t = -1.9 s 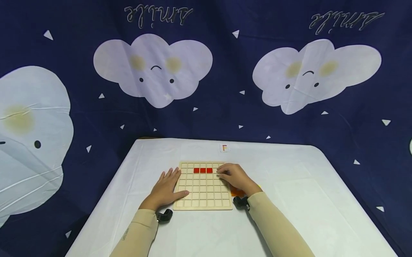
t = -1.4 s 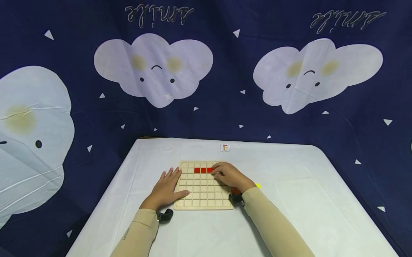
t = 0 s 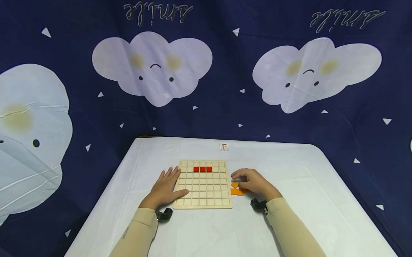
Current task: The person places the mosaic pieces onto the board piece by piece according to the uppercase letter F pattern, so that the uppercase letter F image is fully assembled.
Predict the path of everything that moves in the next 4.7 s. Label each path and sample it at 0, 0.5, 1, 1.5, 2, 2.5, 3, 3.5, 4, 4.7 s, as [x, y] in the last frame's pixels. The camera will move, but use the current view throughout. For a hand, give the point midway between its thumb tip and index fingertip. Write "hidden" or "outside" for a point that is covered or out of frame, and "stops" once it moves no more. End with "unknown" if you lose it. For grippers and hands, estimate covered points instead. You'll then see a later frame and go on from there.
orange square tile: [235, 185] [234, 184] [234, 184] [229, 176] [219, 168] [207, 166] [199, 169] [196, 174] stops
right hand: [235, 182] [235, 186] [234, 184] [231, 177] [220, 170] [208, 168] [200, 170] [196, 176] [202, 174] [236, 179]

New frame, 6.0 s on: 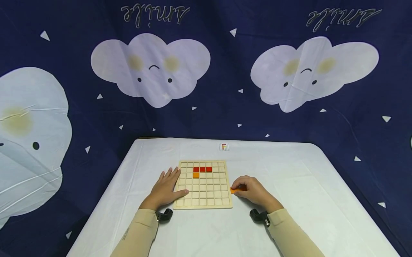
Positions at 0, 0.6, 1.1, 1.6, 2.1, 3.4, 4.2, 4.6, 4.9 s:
orange square tile: [234, 191] [233, 191] [233, 191] [233, 186] [230, 183] [195, 182] stops
right hand: [234, 192] [234, 192] [233, 191] [234, 187] [230, 183] [195, 182] [196, 189] [206, 188] [226, 183]

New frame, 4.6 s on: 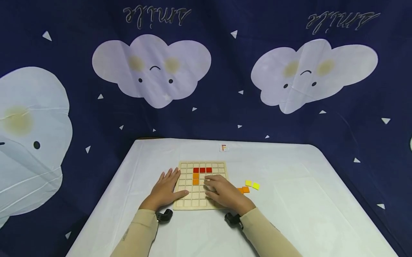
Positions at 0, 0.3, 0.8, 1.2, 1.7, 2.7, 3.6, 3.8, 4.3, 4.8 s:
orange square tile: [246, 190] [246, 190] [246, 190] [246, 192] [245, 192] [243, 192] [214, 185] [206, 184] [197, 188] [195, 188]
right hand: [206, 188] [226, 184] [247, 192] [245, 196] [245, 194] [243, 193] [213, 185] [206, 185] [197, 190] [195, 191]

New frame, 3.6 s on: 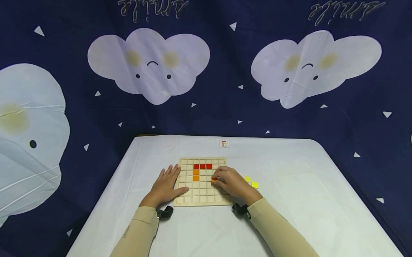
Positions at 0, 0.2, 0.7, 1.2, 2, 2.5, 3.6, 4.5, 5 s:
orange square tile: [214, 181] [206, 181] [197, 184] stops
orange square tile: [239, 187] [239, 187] [239, 187] [239, 187] [239, 188] [239, 188] [235, 184] [209, 184] [196, 191]
right hand: [213, 182] [206, 182] [197, 186] [195, 188] [218, 186] [238, 190] [235, 185] [208, 186] [196, 192]

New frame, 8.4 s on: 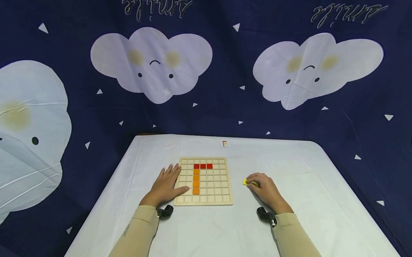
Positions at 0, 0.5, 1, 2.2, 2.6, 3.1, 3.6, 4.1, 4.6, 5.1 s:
yellow square tile: [245, 181] [239, 178] [223, 176] [202, 178] stops
yellow square tile: [256, 185] [256, 185] [256, 185] [256, 185] [256, 185] [255, 186] [255, 187] [254, 185] [246, 182] [232, 178]
right hand: [247, 185] [241, 182] [225, 178] [204, 180] [206, 183] [234, 183] [254, 190] [257, 190] [249, 186] [234, 182]

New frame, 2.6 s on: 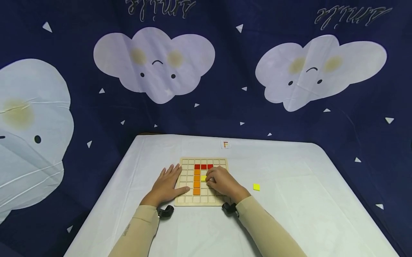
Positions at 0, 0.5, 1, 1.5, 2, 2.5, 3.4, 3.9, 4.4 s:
yellow square tile: [256, 187] [256, 188] [256, 188] [256, 187] [247, 183] [233, 179] [211, 177] [211, 178] hidden
right hand: [207, 183] [235, 184] [255, 192] [259, 191] [251, 187] [235, 183] [213, 179] [213, 181] unknown

